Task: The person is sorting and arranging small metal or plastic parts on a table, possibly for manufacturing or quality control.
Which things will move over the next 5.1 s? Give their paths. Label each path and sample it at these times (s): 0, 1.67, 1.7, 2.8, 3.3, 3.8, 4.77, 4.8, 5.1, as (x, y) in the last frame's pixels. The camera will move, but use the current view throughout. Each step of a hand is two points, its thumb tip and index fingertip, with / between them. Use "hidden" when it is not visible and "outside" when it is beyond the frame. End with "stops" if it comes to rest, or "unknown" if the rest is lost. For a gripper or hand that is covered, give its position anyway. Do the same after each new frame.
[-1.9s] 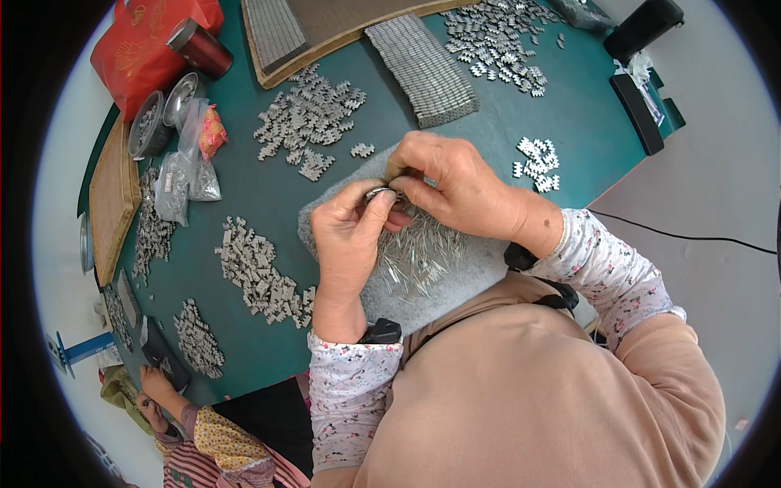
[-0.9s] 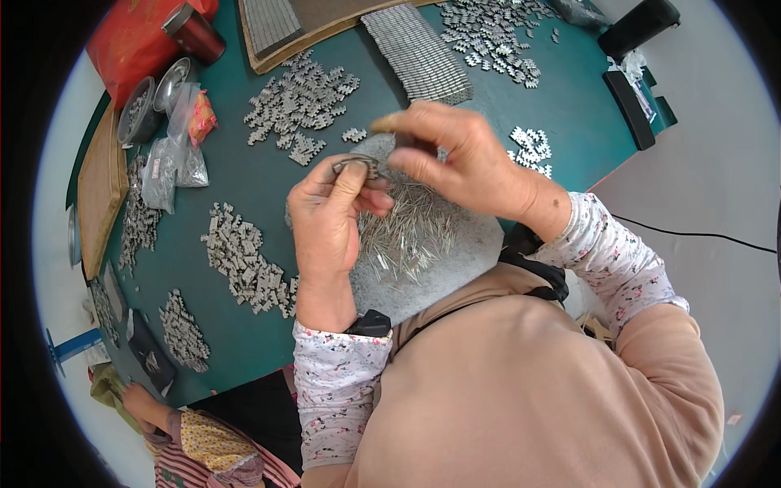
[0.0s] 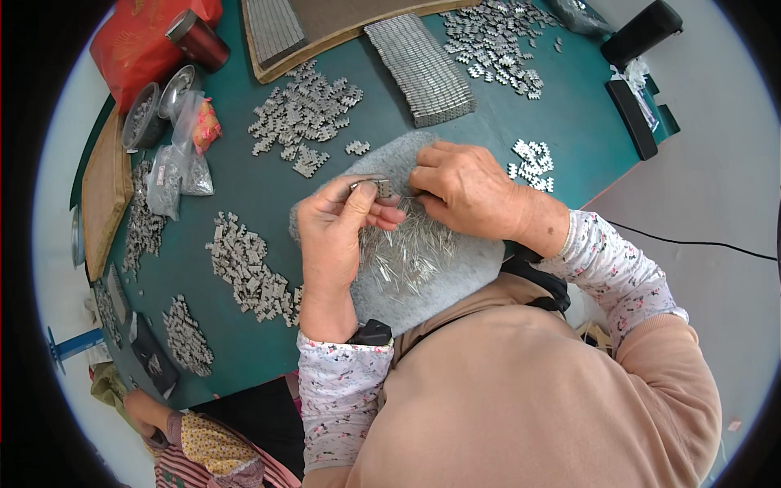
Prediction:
left hand: (368, 182)/(381, 180) (387, 189)/(396, 188) (388, 189)/(396, 188) (390, 193)/(399, 189) (383, 188)/(391, 190) (372, 183)/(387, 181) (365, 183)/(379, 183) (367, 185)/(381, 183) (383, 191)/(394, 190)
right hand: (429, 197)/(426, 187) (393, 173)/(391, 168) (394, 172)/(393, 167) (403, 176)/(390, 164) (389, 181)/(382, 160) (391, 207)/(376, 177) (405, 165)/(397, 157) (402, 163)/(392, 156) (393, 176)/(380, 168)

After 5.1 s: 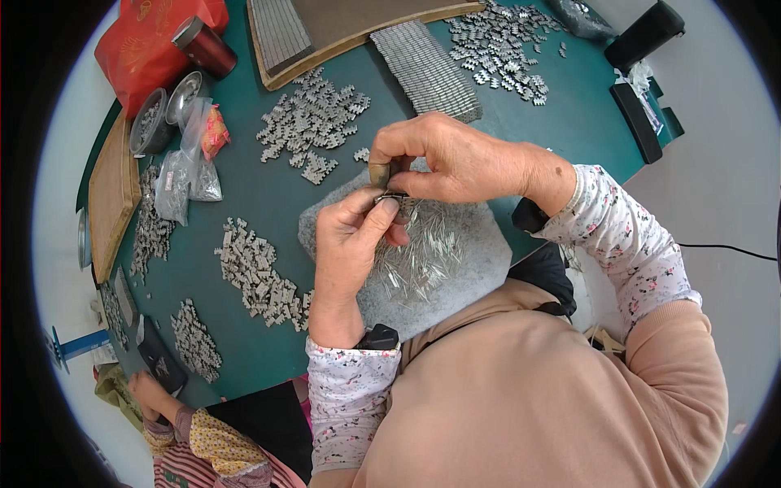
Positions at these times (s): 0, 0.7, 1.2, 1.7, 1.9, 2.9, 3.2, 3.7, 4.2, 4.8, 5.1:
partly assembled metal watch band: (390, 196) (390, 210) (391, 200) (386, 203) (389, 202) (318, 183) (322, 183) (322, 184) (331, 183) (326, 183) (324, 183)
left hand: (391, 199)/(402, 198) (402, 206)/(409, 211) (390, 197)/(400, 199) (391, 201)/(400, 199) (391, 205)/(400, 201) (319, 181)/(326, 189) (331, 186)/(331, 187) (335, 183)/(335, 185) (342, 184)/(342, 185) unknown
right hand: (401, 184)/(388, 176) (405, 216)/(385, 200) (405, 227)/(387, 182) (406, 217)/(391, 191) (411, 221)/(396, 194) (373, 153)/(368, 138) (375, 148)/(366, 133) (388, 171)/(379, 158) (396, 182)/(386, 173) (394, 176)/(386, 166) (392, 175)/(388, 166)

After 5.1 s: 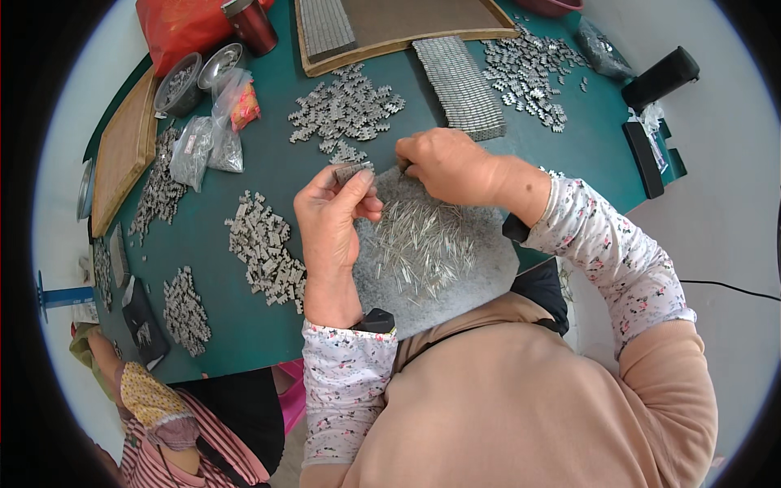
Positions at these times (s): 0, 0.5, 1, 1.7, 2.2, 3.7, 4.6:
partly assembled metal watch band: (353, 171) (354, 171) (368, 177) (372, 176) (379, 179) (377, 180) (421, 199)
left hand: (366, 173)/(364, 173) (367, 172)/(365, 173) (381, 176)/(381, 173) (383, 177)/(386, 171) (392, 180)/(396, 175) (389, 179)/(392, 174) (428, 203)/(432, 200)
right hand: (415, 176)/(412, 166) (412, 170)/(410, 159) (403, 171)/(400, 168) (439, 182)/(431, 173) (412, 174)/(401, 159) (447, 203)/(445, 198) (458, 198)/(444, 183)

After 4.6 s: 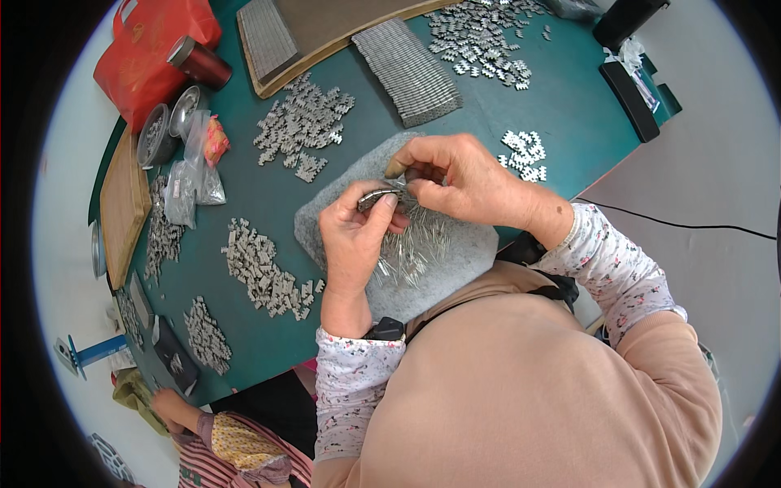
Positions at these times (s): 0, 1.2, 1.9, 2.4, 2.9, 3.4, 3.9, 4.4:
partly assembled metal watch band: (382, 193) (378, 201) (376, 194) (333, 188) (322, 193) (305, 213) (329, 193) (336, 181)
left hand: (391, 195)/(395, 191) (394, 202)/(398, 195) (375, 192)/(383, 192) (297, 183)/(333, 183) (290, 193)/(325, 187) (313, 214)/(315, 204) (339, 193)/(344, 188) (350, 178)/(355, 179)
right hand: (418, 184)/(402, 172) (405, 192)/(401, 180) (403, 214)/(396, 186) (446, 199)/(432, 172) (457, 219)/(438, 179) (459, 241)/(435, 204) (457, 225)/(447, 196) (427, 209)/(407, 187)

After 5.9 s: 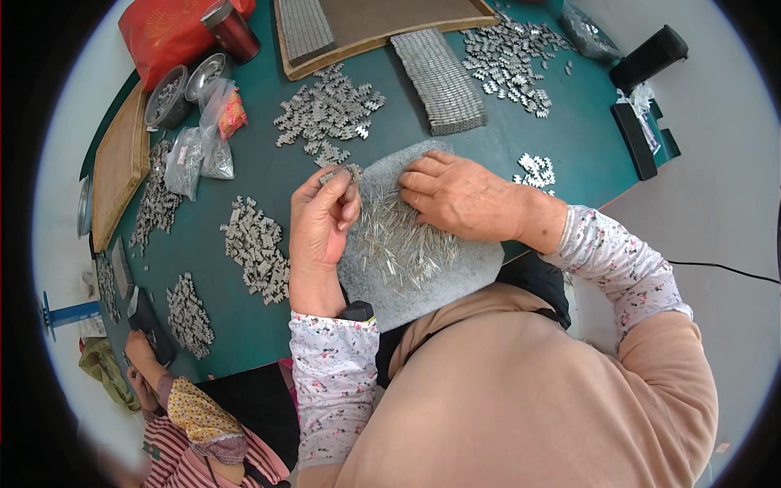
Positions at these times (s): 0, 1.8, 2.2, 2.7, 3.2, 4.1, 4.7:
partly assembled metal watch band: (340, 174) (333, 154) (336, 154) (324, 161) (330, 159) (341, 153) (346, 163)
left hand: (342, 172)/(345, 177) (314, 151)/(329, 154) (304, 147)/(334, 146) (296, 153)/(324, 156) (304, 152)/(330, 156) (315, 147)/(341, 152) (324, 159)/(347, 162)
right hand: (432, 229)/(410, 201) (669, 407)/(677, 269) (690, 363)/(698, 254) (731, 343)/(751, 249) (702, 313)/(711, 240) (668, 187)/(658, 138) (648, 100)/(641, 65)

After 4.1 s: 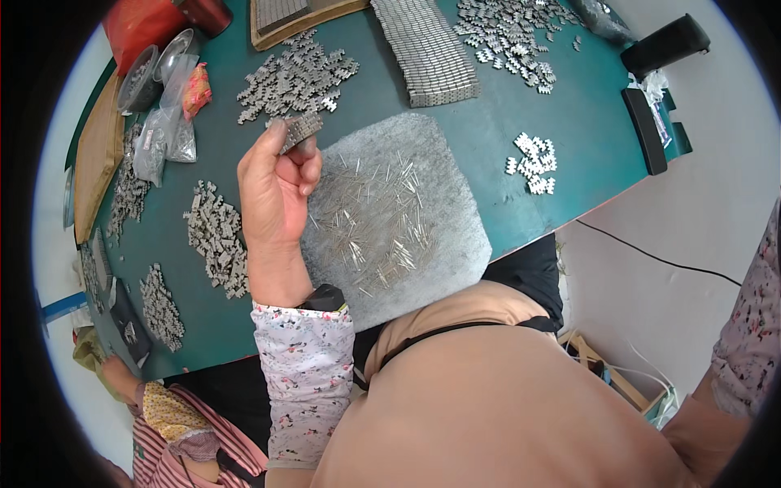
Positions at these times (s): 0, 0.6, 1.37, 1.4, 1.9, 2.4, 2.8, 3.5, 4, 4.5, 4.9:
partly assembled metal watch band: (300, 129) (307, 141) (321, 127) (321, 128) (339, 129) (335, 137) (344, 139) (361, 144) (364, 145) (320, 132) (330, 136)
small silver watch link: hidden hidden (485, 58) (484, 59) (471, 90) (456, 128) (442, 162) (396, 148) hidden hidden hidden
left hand: (269, 123)/(300, 127) (280, 137)/(308, 139) (325, 128)/(331, 121) (326, 129)/(332, 122) (332, 132)/(349, 122) (346, 139)/(353, 131) (355, 136)/(360, 136) (380, 149)/(382, 143) (385, 148)/(386, 147) (330, 129)/(337, 126) (344, 134)/(350, 131)
right hand: (703, 193)/(696, 129) (679, 81)/(671, 38) (502, 64)/(493, 50) (493, 68)/(487, 56) (498, 70)/(492, 66) (464, 155)/(455, 142) (475, 158)/(476, 150) (419, 161)/(414, 144) (404, 146)/(402, 130) (412, 157)/(409, 149) (409, 171)/(407, 164)

